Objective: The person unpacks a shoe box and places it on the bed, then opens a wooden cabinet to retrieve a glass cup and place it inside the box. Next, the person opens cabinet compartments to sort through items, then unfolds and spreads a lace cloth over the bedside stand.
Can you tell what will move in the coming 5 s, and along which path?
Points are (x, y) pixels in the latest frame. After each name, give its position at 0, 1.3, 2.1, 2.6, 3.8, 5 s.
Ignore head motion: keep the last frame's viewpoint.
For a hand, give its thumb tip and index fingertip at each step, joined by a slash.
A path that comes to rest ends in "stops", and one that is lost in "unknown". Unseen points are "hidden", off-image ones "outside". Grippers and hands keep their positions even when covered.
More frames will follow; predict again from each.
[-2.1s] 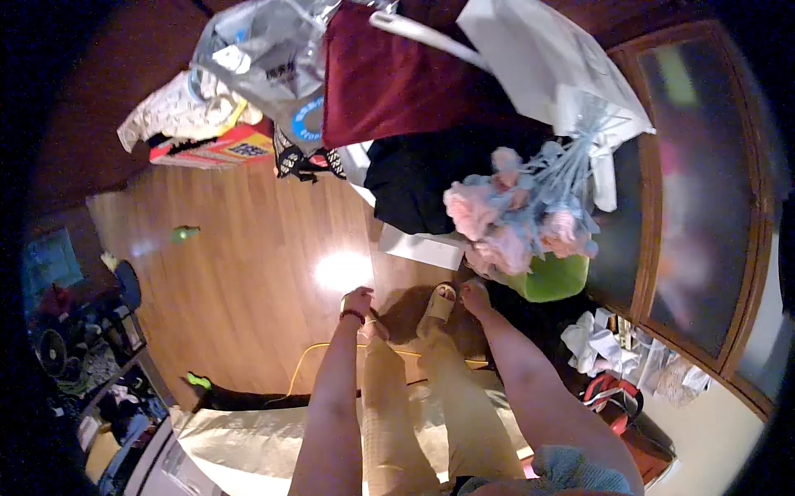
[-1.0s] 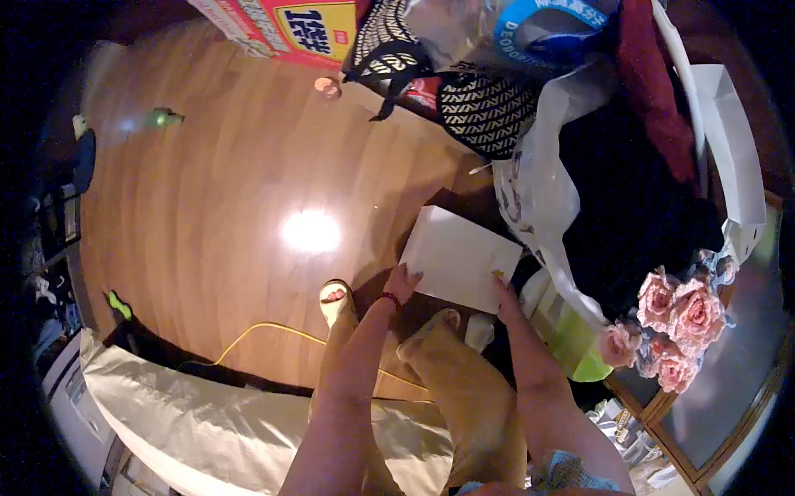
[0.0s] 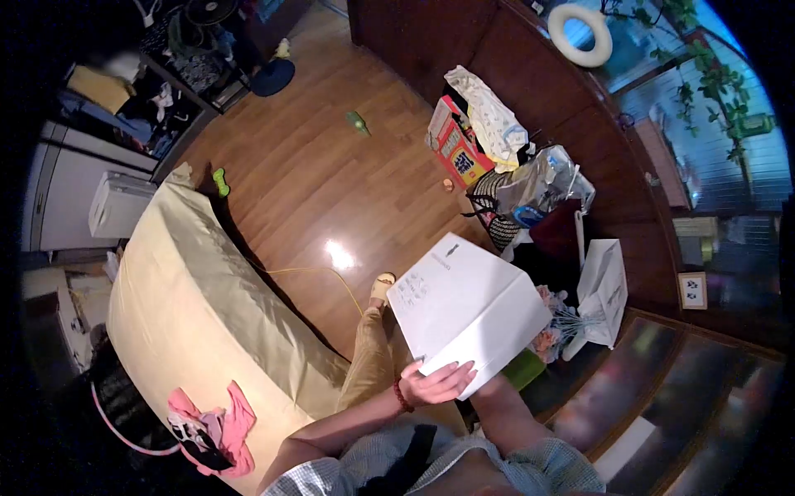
white shoe box base: (465, 316) (456, 298) (455, 321) (403, 344) (379, 295) (421, 114)
white shoe box lid: hidden (464, 292) (465, 318) (478, 296) (537, 279) (559, 239)
left hand: (462, 380)/(473, 375) (335, 338)/(349, 303) (352, 340)/(354, 310) (341, 339)/(330, 295) (296, 356)/(308, 335) (329, 122)/(347, 127)

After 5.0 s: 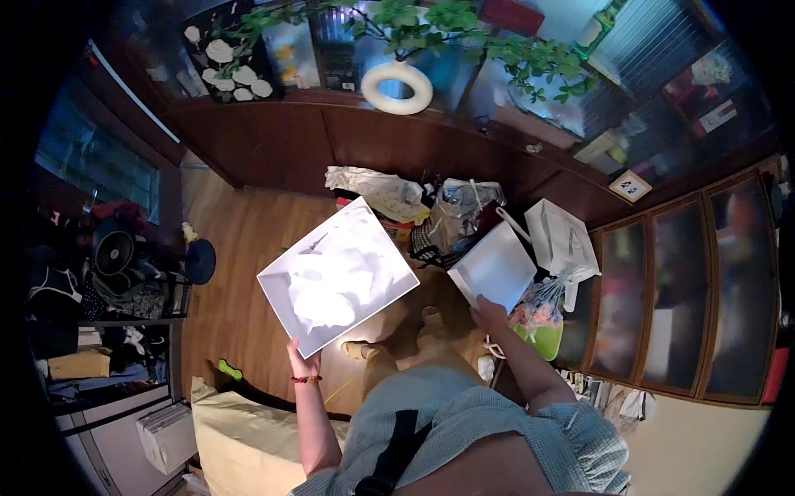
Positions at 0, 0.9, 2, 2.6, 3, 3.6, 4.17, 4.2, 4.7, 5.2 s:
white shoe box base: (338, 278) (401, 277) (435, 271) (421, 277) (415, 269) (468, 288) (519, 389) (520, 392) (529, 403) (523, 397)
white shoe box lid: (493, 269) (511, 226) (518, 237) stops
white tissue paper sheet: (345, 263) (345, 263) (429, 244) (477, 224) (530, 204) (582, 314) (473, 452) (472, 453) (467, 450) (445, 425)
white shoe insert: (333, 270) (333, 270) (333, 270) (333, 270) (333, 270) (333, 270) (333, 270) (333, 270) (510, 396) (547, 388)
white shoe insert: (323, 306) (323, 306) (323, 306) (323, 306) (323, 306) (323, 306) (323, 306) (323, 306) (514, 412) (547, 398)
white card with red print: hidden hidden hidden (408, 269) (408, 269) (408, 269) (408, 269) (408, 269) (408, 269) (515, 358)
left hand: (293, 338)/(302, 324) (378, 348)/(373, 331) (418, 340)/(393, 322) (410, 339)/(383, 320) (400, 342)/(378, 323) (413, 336)/(405, 307) (487, 357)/(487, 350) (492, 359)/(491, 352) (534, 417)/(550, 398) (559, 397)/(564, 381)
right hand: (472, 309)/(481, 302) (500, 257)/(501, 246) (469, 252)/(459, 244) (506, 217)/(511, 206) (550, 169)/(558, 148) (602, 305)/(611, 300) (530, 433)/(519, 424) (528, 436)/(518, 427) (528, 440)/(530, 435) (511, 427)/(514, 434)

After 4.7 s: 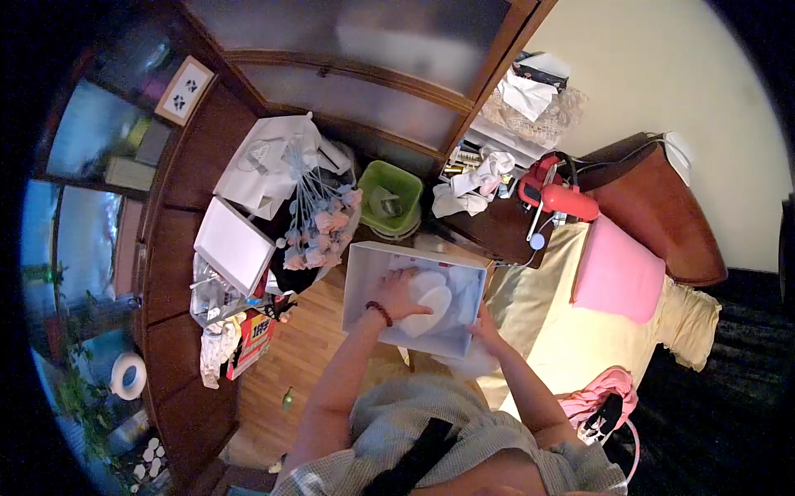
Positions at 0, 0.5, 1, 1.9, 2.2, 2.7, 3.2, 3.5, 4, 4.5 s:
white shoe box base: (414, 299) (425, 276) (433, 278) (470, 294) (481, 286) (517, 296) (525, 317) (561, 305) (557, 362) (514, 383)
white tissue paper sheet: (470, 361) (437, 356) (430, 361) (437, 367) (437, 361) (429, 354) (436, 317) (458, 326) (542, 337) (578, 310)
white tissue paper sheet: (460, 295) (460, 295) (460, 295) (399, 203) stops
white shoe insert: (422, 285) (420, 230) (396, 152) hidden hidden hidden hidden hidden hidden hidden
white shoe insert: (427, 311) (427, 249) (401, 185) hidden hidden hidden hidden hidden hidden hidden
white card with red print: (416, 264) (421, 245) (425, 231) (388, 187) (378, 184) stops
left hand: (427, 312)/(415, 272) (421, 255)/(409, 228) (436, 225)/(437, 211) (393, 192)/(399, 174) (421, 241)/(421, 210) (420, 343)/(428, 335) (448, 329)/(455, 306) (476, 325)/(510, 317) (509, 369)/(520, 348) (559, 310)/(561, 297)
right hand: (463, 326)/(477, 296) (452, 316)/(475, 300) (454, 319)/(478, 311) (479, 334)/(492, 335) (491, 339)/(481, 337) (524, 359)/(508, 339) (530, 408)/(520, 380) (567, 432)/(594, 418) (567, 396)/(550, 389) (523, 417)/(515, 410)

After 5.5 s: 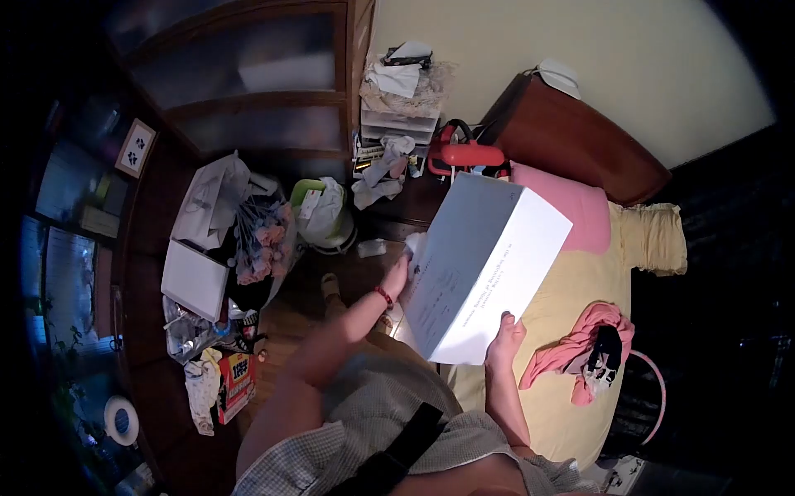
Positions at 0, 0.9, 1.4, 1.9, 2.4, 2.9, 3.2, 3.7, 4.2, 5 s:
white shoe box base: (482, 267) (400, 280) (414, 315) (367, 285) (390, 266) (452, 277) (518, 299) hidden hidden hidden
white tissue paper sheet: (415, 248) (345, 247) (316, 195) (319, 216) (319, 215) (319, 215) (319, 215) (319, 215) hidden hidden
left hand: (404, 254)/(410, 253) (344, 254)/(354, 254) (319, 215)/(316, 201) (322, 223)/(320, 217) (343, 240)/(345, 240) (388, 226)/(388, 236) (408, 253)/(414, 254) (326, 330)/(328, 316) outside outside
right hand: (507, 313)/(496, 305) (419, 328)/(432, 324) (411, 338)/(426, 348) (365, 307)/(373, 316) (376, 306)/(377, 299) (429, 314)/(430, 306) (497, 314)/(495, 315) (430, 265)/(428, 261) (280, 361)/(280, 356) (226, 455)/(227, 452)

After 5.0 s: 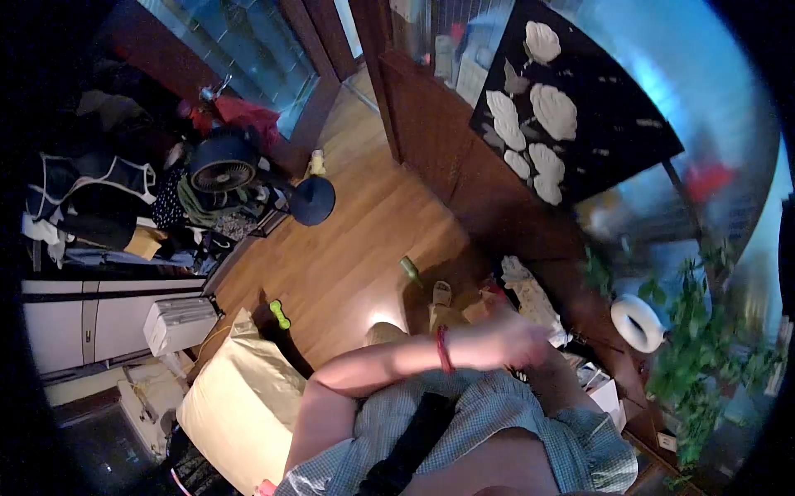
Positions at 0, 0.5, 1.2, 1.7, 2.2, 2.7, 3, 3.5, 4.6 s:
dark wooden cabinet door: (484, 205) (498, 219) (492, 273) (518, 308) (501, 298) stops
dark wooden cabinet door with edge strip: (422, 136) (422, 136) (422, 136) (438, 107) (417, 112) (345, 143) (354, 142) (355, 140) (362, 147)
left hand: (544, 345)/(541, 357) (383, 211)/(386, 216) (385, 213)/(388, 215) (452, 176)/(452, 177) (402, 194)/(405, 195) (344, 183)/(348, 181) (337, 178)/(343, 177) (342, 175)/(347, 174) (364, 185)/(357, 176)
right hand: (484, 305)/(483, 302) (446, 204)/(453, 199) (415, 260)/(425, 269) (450, 317)/(460, 325) (423, 300)/(426, 308) (364, 244)/(373, 226) (366, 259)/(371, 251) (384, 278)/(384, 263) (393, 243)/(395, 239)

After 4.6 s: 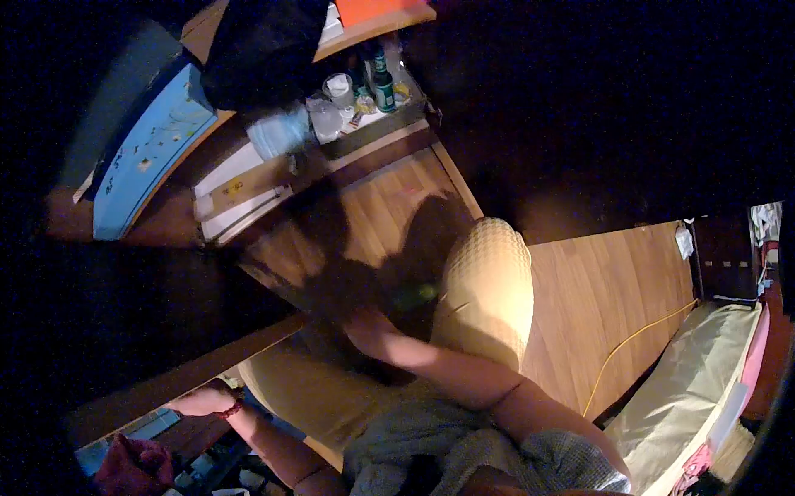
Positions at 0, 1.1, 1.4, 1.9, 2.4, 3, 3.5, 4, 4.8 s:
dark wooden cabinet door with edge strip: (155, 329) (81, 318) (82, 311) (86, 316) (84, 319) (79, 346) (85, 350) (90, 356) (74, 358)
black drawstring bag: (263, 52) (263, 52) (267, 47) (327, 87) (394, 163) (355, 280) (209, 178) stops
left hand: (167, 373)/(154, 379) (171, 353)/(184, 358) (167, 377)/(169, 339) (183, 374)/(185, 342) (183, 351)/(191, 349) (192, 391)/(192, 367) (196, 392)/(182, 394) (182, 416)/(176, 413) (183, 465)/(173, 461)
right hand: (348, 324)/(344, 316) (259, 79)/(206, 56) (259, 36)/(228, 23) (327, 101)/(316, 90) (378, 169)/(386, 148) (334, 286)/(334, 289) (234, 265)/(236, 271) (320, 279)/(328, 278) (201, 117)/(205, 114)

